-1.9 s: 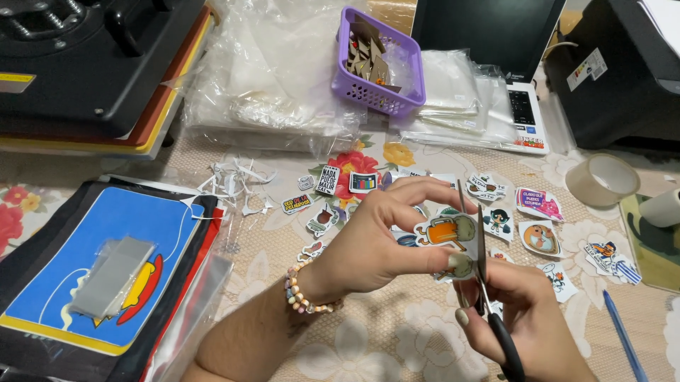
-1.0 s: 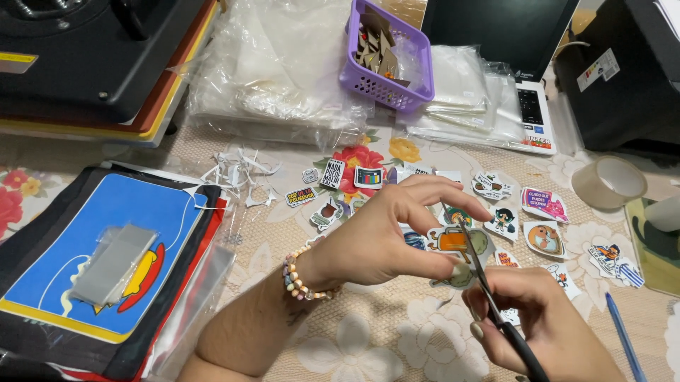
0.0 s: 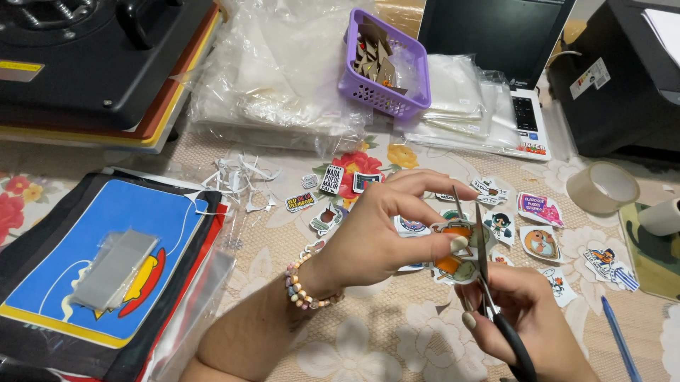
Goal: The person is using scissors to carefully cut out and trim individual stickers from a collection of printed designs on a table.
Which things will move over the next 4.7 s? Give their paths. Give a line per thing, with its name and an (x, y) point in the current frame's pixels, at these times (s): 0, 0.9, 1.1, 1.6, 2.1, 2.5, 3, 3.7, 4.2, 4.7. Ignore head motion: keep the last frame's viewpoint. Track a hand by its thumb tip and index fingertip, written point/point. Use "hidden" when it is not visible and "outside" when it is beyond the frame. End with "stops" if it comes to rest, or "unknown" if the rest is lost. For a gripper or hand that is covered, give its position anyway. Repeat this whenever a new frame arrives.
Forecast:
black-handled scissors: (486, 291) (497, 288) (497, 289) (491, 289) (486, 294) (485, 294) (487, 296) (499, 268) (501, 265) (501, 280)
sticker with two orange cartoon figures: (455, 253) (471, 251) (468, 248) (457, 248) (450, 259) (452, 260) (457, 260) (486, 278) (485, 272) (471, 259)
left hand: (458, 240)/(457, 241) (466, 247)/(460, 253) (464, 237)/(464, 235) (458, 232)/(455, 228) (454, 242)/(450, 245) (454, 242)/(451, 244) (461, 243)/(462, 242) (477, 282)/(473, 272) (468, 269)/(454, 264) (463, 248)/(453, 251)
right hand: (468, 313)/(478, 317) (470, 304)/(482, 313) (471, 306)/(485, 312) (465, 312)/(482, 320) (460, 312)/(469, 317) (463, 315)/(476, 321) (462, 310)/(471, 315) (470, 308)/(484, 318) (473, 307)/(468, 297) (470, 307)/(469, 301)

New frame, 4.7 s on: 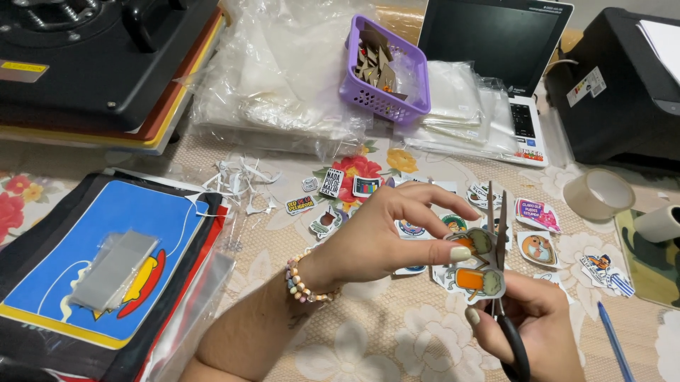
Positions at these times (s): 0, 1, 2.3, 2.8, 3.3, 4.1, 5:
black-handled scissors: (499, 284) (487, 278) (491, 284) (496, 288) (569, 256) (590, 238) (450, 291)
sticker with two orange cartoon figures: (471, 263) (461, 252) (458, 271) (455, 268) (485, 255) (469, 233) (363, 263)
left hand: (462, 252)/(452, 255) (466, 229)/(469, 236) (469, 254)/(471, 250) (465, 252)/(469, 247) (469, 248)/(477, 242) (446, 218)/(444, 215) (339, 255)/(338, 255)
right hand: (469, 311)/(468, 305) (457, 296)/(466, 304) (464, 303)/(468, 301) (469, 309)/(479, 312) (508, 268)/(534, 272) (544, 252)/(554, 250) (433, 310)/(438, 292)

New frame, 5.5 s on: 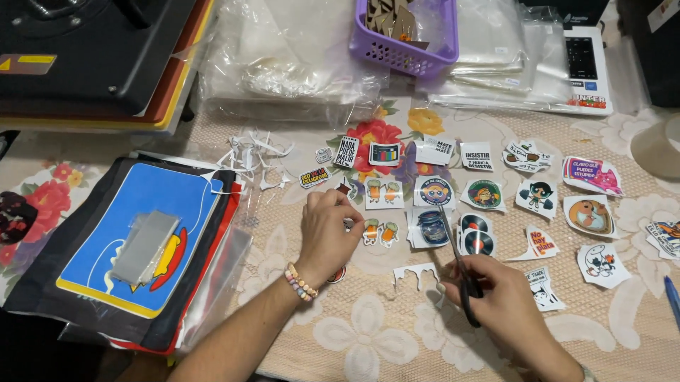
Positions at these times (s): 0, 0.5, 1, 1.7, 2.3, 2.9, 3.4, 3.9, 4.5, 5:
black-handled scissors: (460, 265) (481, 260) (483, 257) (487, 254) (482, 251) (490, 256) (493, 253) (505, 259) stops
jagged white paper offcut: (414, 272) (414, 272) (421, 278) (303, 222) (224, 113) hidden hidden hidden hidden hidden
left hand: (364, 221)/(363, 222) (391, 270)/(395, 273) (391, 290)/(395, 294) (334, 208)/(333, 206) (238, 130)/(222, 100) (380, 203)/(372, 189) (376, 206)/(380, 179) (373, 191)/(384, 183) outside/(555, 366) (239, 317)/(526, 265)
right hand: (444, 289)/(450, 275) (452, 268)/(462, 263) (457, 266)/(467, 261) (460, 261)/(470, 257) (458, 262)/(466, 254) (459, 267)/(467, 255) (466, 268)/(492, 224) (452, 283)/(485, 234) (465, 276)/(483, 232) (464, 277)/(482, 236)

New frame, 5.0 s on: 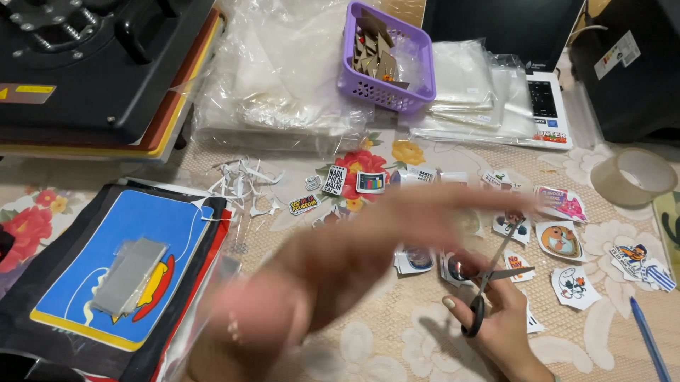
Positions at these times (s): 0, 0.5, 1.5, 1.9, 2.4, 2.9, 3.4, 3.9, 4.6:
black-handled scissors: (486, 278) (474, 269) (447, 269) (467, 271) (488, 237) (501, 225) (439, 256) (523, 230) (542, 237)
sticker with two orange cartoon figures: (373, 224) (373, 224) (398, 189) (391, 229) (428, 237) (418, 198) (403, 206) (418, 226) (434, 227)
left hand: (259, 314)/(481, 270) (363, 231)/(367, 216) (389, 200)/(389, 196) (382, 248)/(383, 266) (430, 249)/(424, 221) (435, 194)/(434, 197) (421, 200)/(421, 206) (451, 223)/(451, 213) (446, 225)/(453, 210)
right hand: (447, 299)/(463, 258) (448, 292)/(474, 254) (435, 299)/(441, 266) (432, 292)/(439, 276) (443, 257)/(466, 248) (449, 242)/(462, 234) (404, 293)/(410, 275) (461, 239)/(490, 231) (482, 228)/(510, 233)

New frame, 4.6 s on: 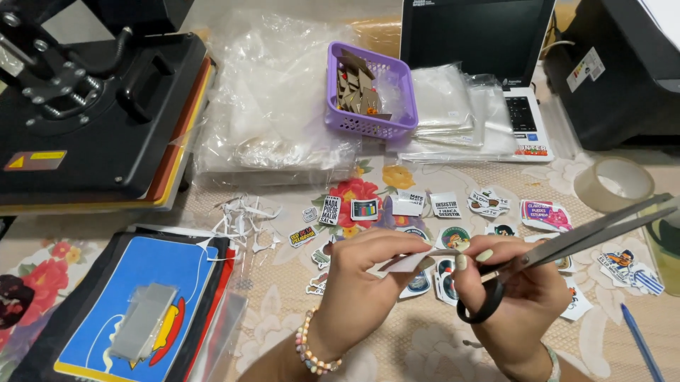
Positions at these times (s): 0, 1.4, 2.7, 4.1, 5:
black-handled scissors: (515, 265) (440, 292) (458, 295) (467, 312) (470, 320)
sticker with two orange cartoon figures: (420, 258) (419, 263) (427, 276) (429, 283) (428, 286)
left hand: (427, 261)/(430, 249) (429, 259)/(410, 287) (442, 270)/(446, 264) (445, 287)/(446, 286) (440, 293)/(433, 296)
right hand: (461, 259)/(487, 263) (412, 301)/(414, 278) (442, 310)/(431, 289) (449, 327)/(457, 333) (451, 342)/(468, 347)

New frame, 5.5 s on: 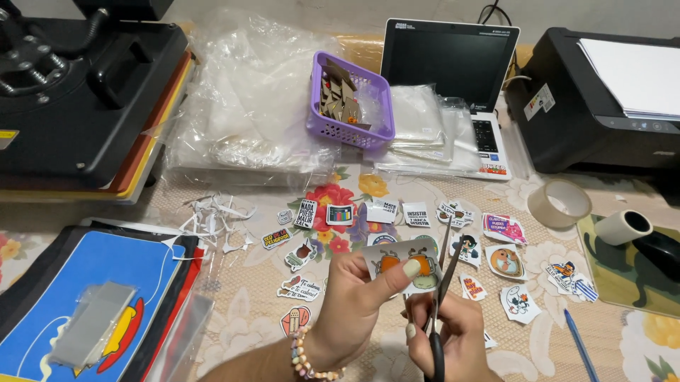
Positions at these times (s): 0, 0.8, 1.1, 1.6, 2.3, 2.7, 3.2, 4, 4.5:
black-handled scissors: (435, 310) (433, 315) (434, 317) (433, 318) (436, 314) (435, 312) (437, 313) (427, 353) (224, 211)
sticker with two orange cartoon figures: (404, 266) (401, 269) (401, 270) (402, 274) (402, 281) (402, 282) (405, 284) (357, 282) (163, 261)
left hand: (417, 267)/(416, 272) (416, 269)/(404, 282) (417, 272)/(405, 283) (420, 278)/(395, 293) (420, 284)/(431, 276) (418, 284)/(420, 289) (422, 286)/(421, 291) (369, 284)/(372, 285) (180, 261)/(189, 240)
right hand: (411, 324)/(422, 330) (413, 331)/(425, 335) (414, 335)/(431, 343) (417, 338)/(430, 342) (414, 330)/(421, 336) (409, 326)/(422, 337) (418, 329)/(424, 334) (405, 377)/outside (213, 227)/(216, 228)

